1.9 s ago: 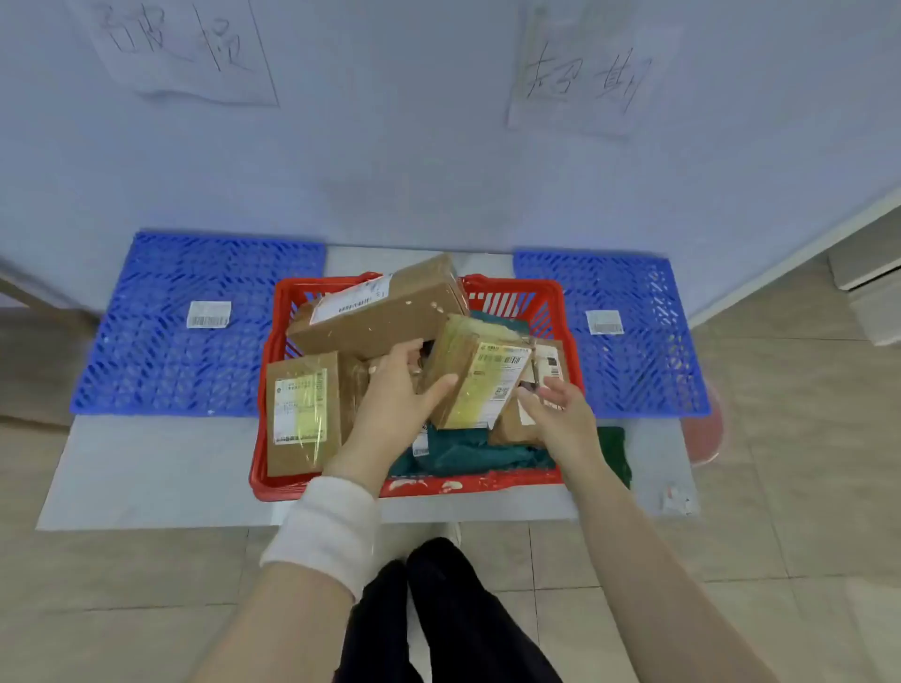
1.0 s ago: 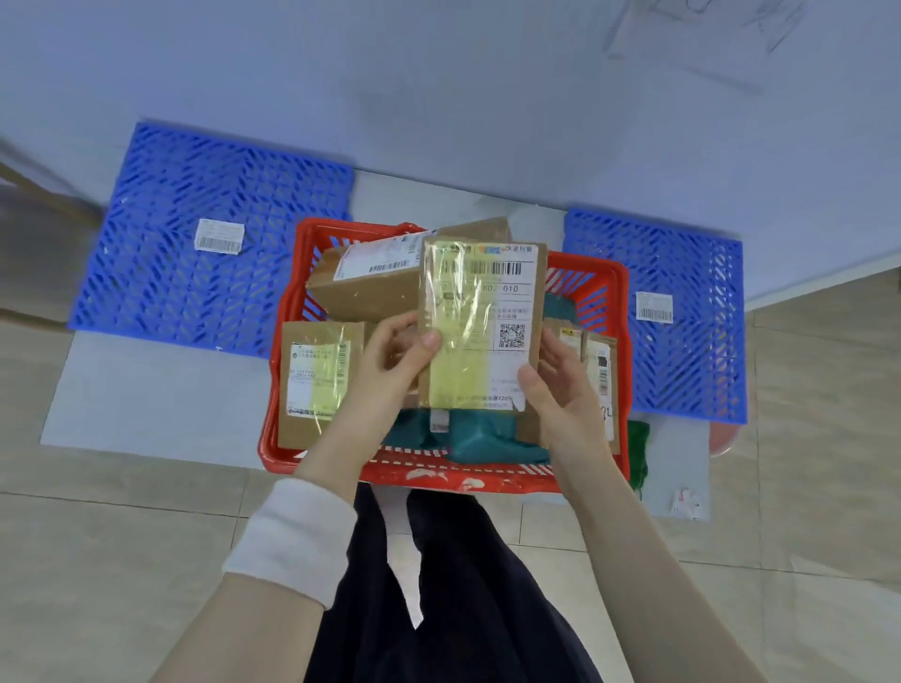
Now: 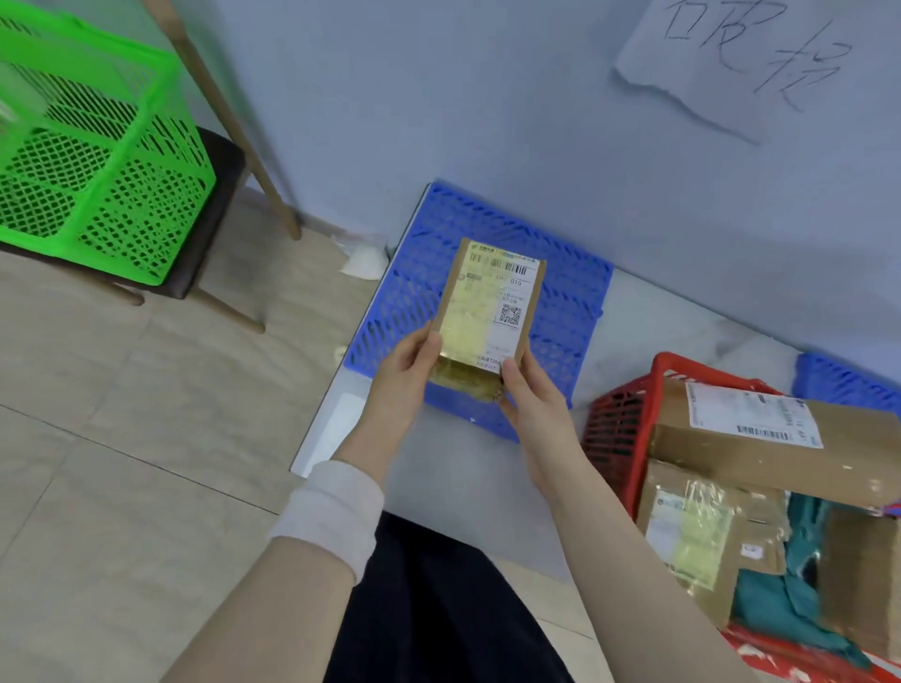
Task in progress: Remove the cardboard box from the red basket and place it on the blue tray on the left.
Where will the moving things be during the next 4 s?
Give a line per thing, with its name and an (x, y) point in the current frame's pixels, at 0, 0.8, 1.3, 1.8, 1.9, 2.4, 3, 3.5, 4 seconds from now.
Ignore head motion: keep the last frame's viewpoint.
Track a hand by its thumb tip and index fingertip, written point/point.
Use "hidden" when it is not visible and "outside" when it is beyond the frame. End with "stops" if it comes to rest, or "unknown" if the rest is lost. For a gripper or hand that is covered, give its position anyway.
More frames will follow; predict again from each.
small cardboard box with yellow QR label: (487, 315) (456, 207) (457, 203) (445, 201) stops
cardboard box marked 8732: (862, 580) (862, 580) (862, 580) (862, 580) (862, 580) (862, 580) (872, 578) (863, 574) outside
left hand: (438, 336)/(449, 332) (424, 205)/(424, 203) (433, 201)/(416, 185) (536, 327)/(525, 295) (583, 371)/(568, 334) (861, 621)/(847, 570) outside/(865, 582) outside/(856, 591) outside
right hand: (499, 358)/(506, 326) (458, 228)/(467, 224) (459, 218)/(488, 222) (557, 361)/(594, 321) (596, 413)/(633, 369) (873, 641)/outside outside outside outside

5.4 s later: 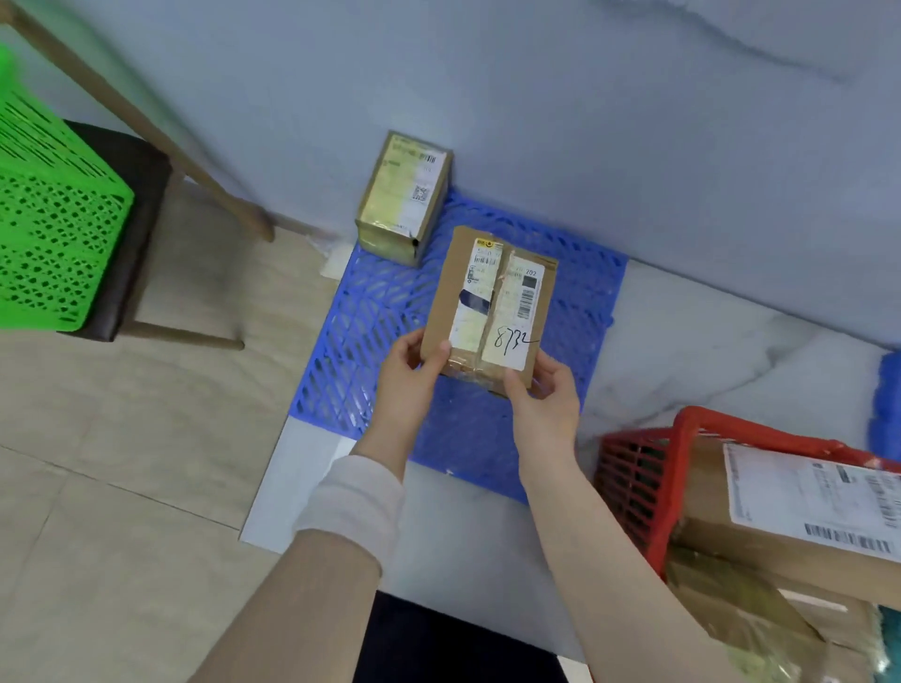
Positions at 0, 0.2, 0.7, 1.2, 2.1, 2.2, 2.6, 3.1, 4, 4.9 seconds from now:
cardboard box marked 8732: (490, 307) (470, 282) (480, 229) stops
cardboard box with square yellow label: hidden hidden hidden hidden outside outside (716, 677) outside (596, 316) (567, 245)
left hand: (448, 340)/(435, 329) (433, 309)/(423, 303) (440, 255)/(404, 265) (449, 275)/(411, 285) outside/(711, 675) outside outside/(652, 653) outside (524, 350)/(525, 342) (526, 282)/(514, 285)
right hand: (509, 370)/(527, 347) (485, 332)/(499, 321) (493, 277)/(502, 276) (500, 296)/(528, 290) outside outside outside/(767, 672) outside (618, 370)/(618, 363) (591, 290)/(596, 285)

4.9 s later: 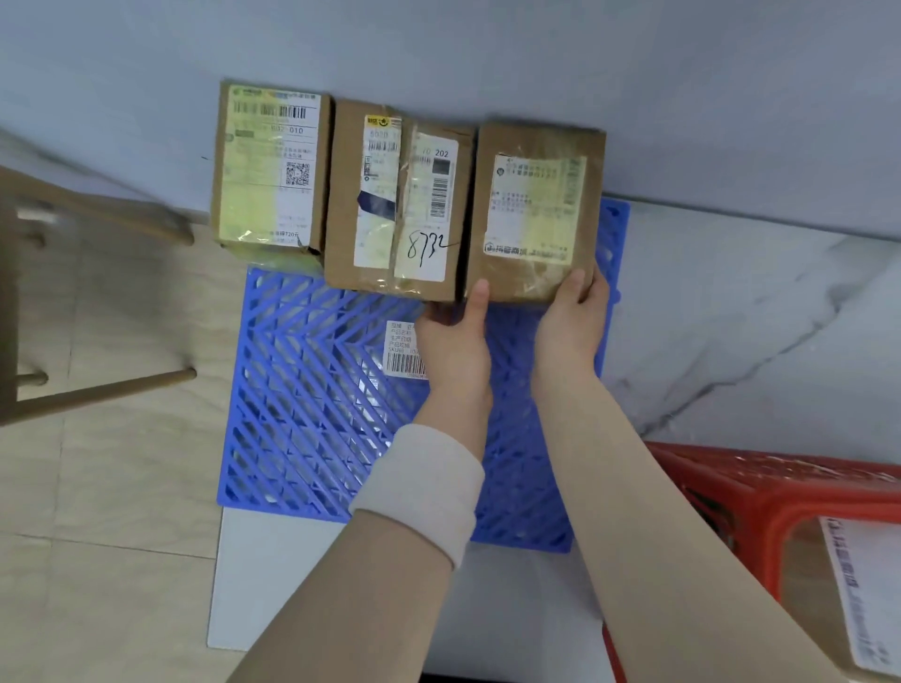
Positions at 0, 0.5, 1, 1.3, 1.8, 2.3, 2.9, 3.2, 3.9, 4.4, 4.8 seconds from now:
long cardboard box with white label: (847, 599) (847, 599) (847, 599) (847, 599) outside outside outside outside (486, 369) (418, 355) (377, 327)
left hand: (486, 282)/(472, 282) (497, 361)/(436, 351) outside outside outside/(809, 623) outside outside outside (341, 354)/(330, 342) (271, 340)/(263, 327) (244, 311)/(237, 299)
right hand: (582, 274)/(588, 258) (588, 344)/(643, 307) outside outside outside outside unknown

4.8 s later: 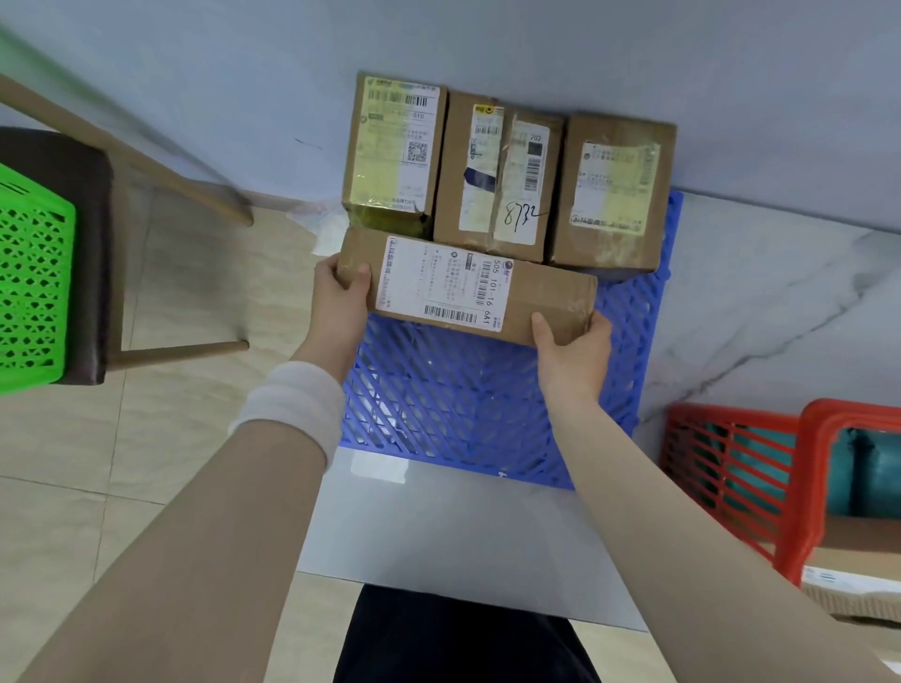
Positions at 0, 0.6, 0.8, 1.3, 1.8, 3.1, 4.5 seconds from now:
taped cardboard box with two white strips: (852, 580) (852, 580) (852, 580) (852, 580) (841, 581) (435, 398) (411, 353)
left hand: (362, 266)/(349, 259) (423, 329)/(386, 304) (585, 435)/(533, 378) outside/(851, 594) (810, 591)/(727, 546) (341, 398)/(326, 378) outside
right hand: (539, 312)/(584, 308) (588, 393)/(672, 348) (726, 513)/(798, 435) outside outside (491, 446)/(519, 432) outside

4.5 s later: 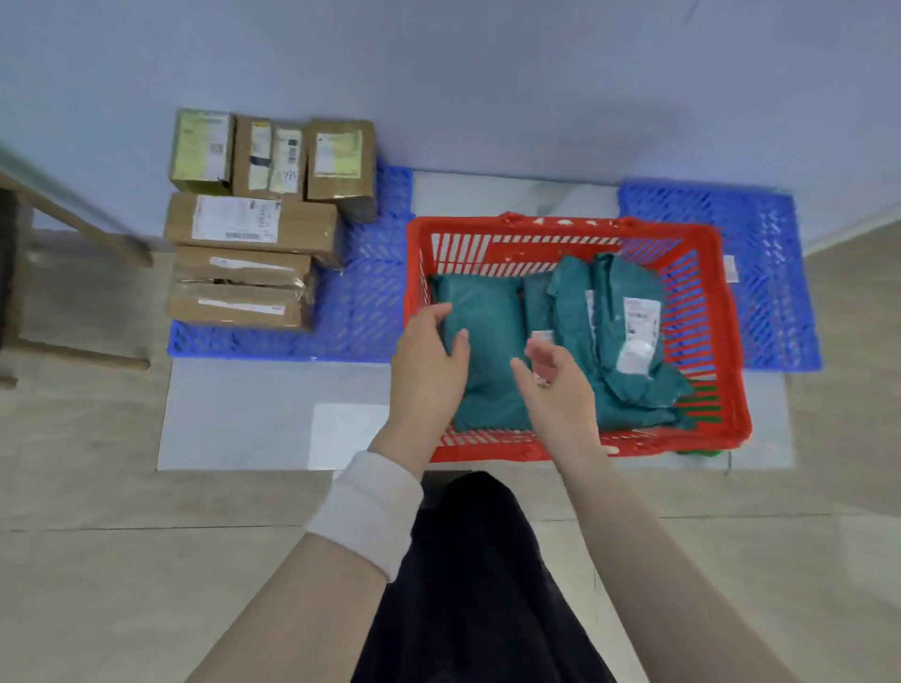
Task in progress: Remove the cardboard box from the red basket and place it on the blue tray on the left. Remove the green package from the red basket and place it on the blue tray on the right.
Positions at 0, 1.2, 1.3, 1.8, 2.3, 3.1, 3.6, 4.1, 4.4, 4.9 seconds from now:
small green mailer bag: (636, 334) (655, 329) (656, 327) (796, 273) (877, 284) (791, 223) stops
large green mailer bag: (577, 324) (577, 324) (577, 324) (577, 324) (577, 324) (577, 324) (577, 324) (577, 324) (598, 343) (590, 342)
left hand: (459, 328)/(445, 303) (624, 326)/(619, 333) (618, 322)/(614, 332) (744, 283)/(759, 289) (855, 297)/(836, 291) (770, 240)/(741, 232) (843, 265)/(820, 251) (745, 314)/(722, 296) (630, 343)/(574, 330) (592, 336)/(563, 331)
right hand: (514, 358)/(525, 338) (728, 341)/(721, 330) (733, 330)/(726, 320) (846, 290)/(833, 287) (898, 297)/(897, 295) (806, 242)/(813, 242) (867, 269)/(872, 253) (780, 332)/(780, 308) (676, 356)/(672, 337) (625, 325)/(628, 336)

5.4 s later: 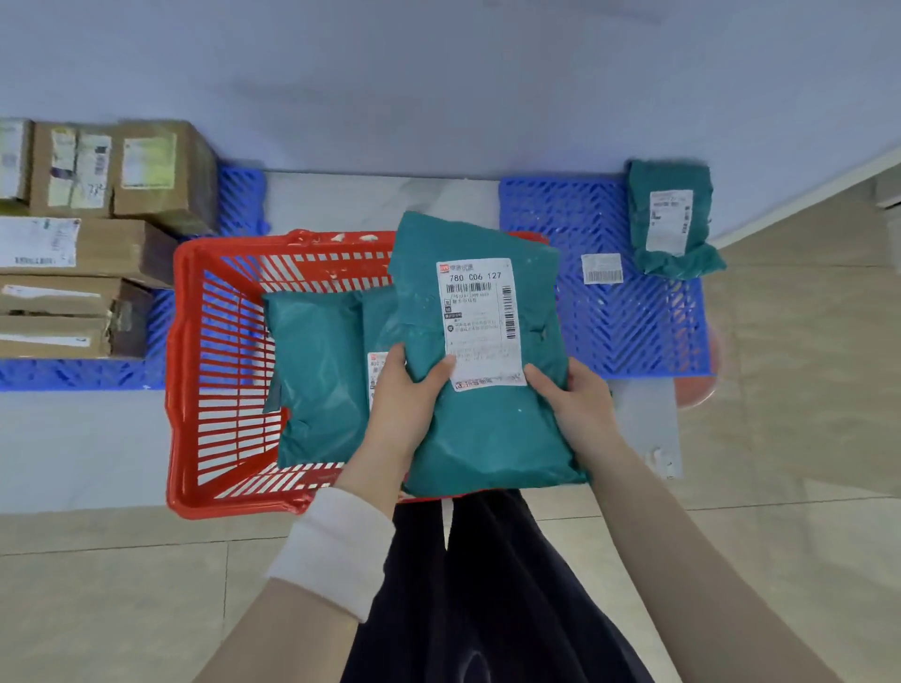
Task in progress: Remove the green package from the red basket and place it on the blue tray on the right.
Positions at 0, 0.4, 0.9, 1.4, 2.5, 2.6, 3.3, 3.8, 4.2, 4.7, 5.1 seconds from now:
large green mailer bag: (483, 355) (660, 281) (644, 228) (625, 234) (643, 224) stops
green mailer bag with handwritten label: (380, 359) (380, 359) (380, 359) (380, 359) (380, 359) (380, 359) (406, 372) (409, 373) (448, 398) (660, 258) (607, 221)
left hand: (452, 354)/(437, 341) (628, 287)/(608, 270) (627, 232)/(611, 226) (612, 239)/(597, 232) (466, 329)/(455, 303) (423, 348)/(408, 323) (368, 386)/(357, 374) (376, 364)/(370, 350) (415, 371)/(409, 346) (651, 251)/(640, 228) (595, 227)/(582, 213)
right hand: (526, 365)/(527, 365) (725, 288)/(719, 292) (705, 216)/(697, 237) (669, 217)/(673, 235) (517, 340)/(543, 317) (485, 361)/(507, 335) (397, 379)/(441, 368) (411, 351)/(433, 355) (465, 366)/(475, 370) (699, 239)/(692, 237) (639, 208)/(645, 201)

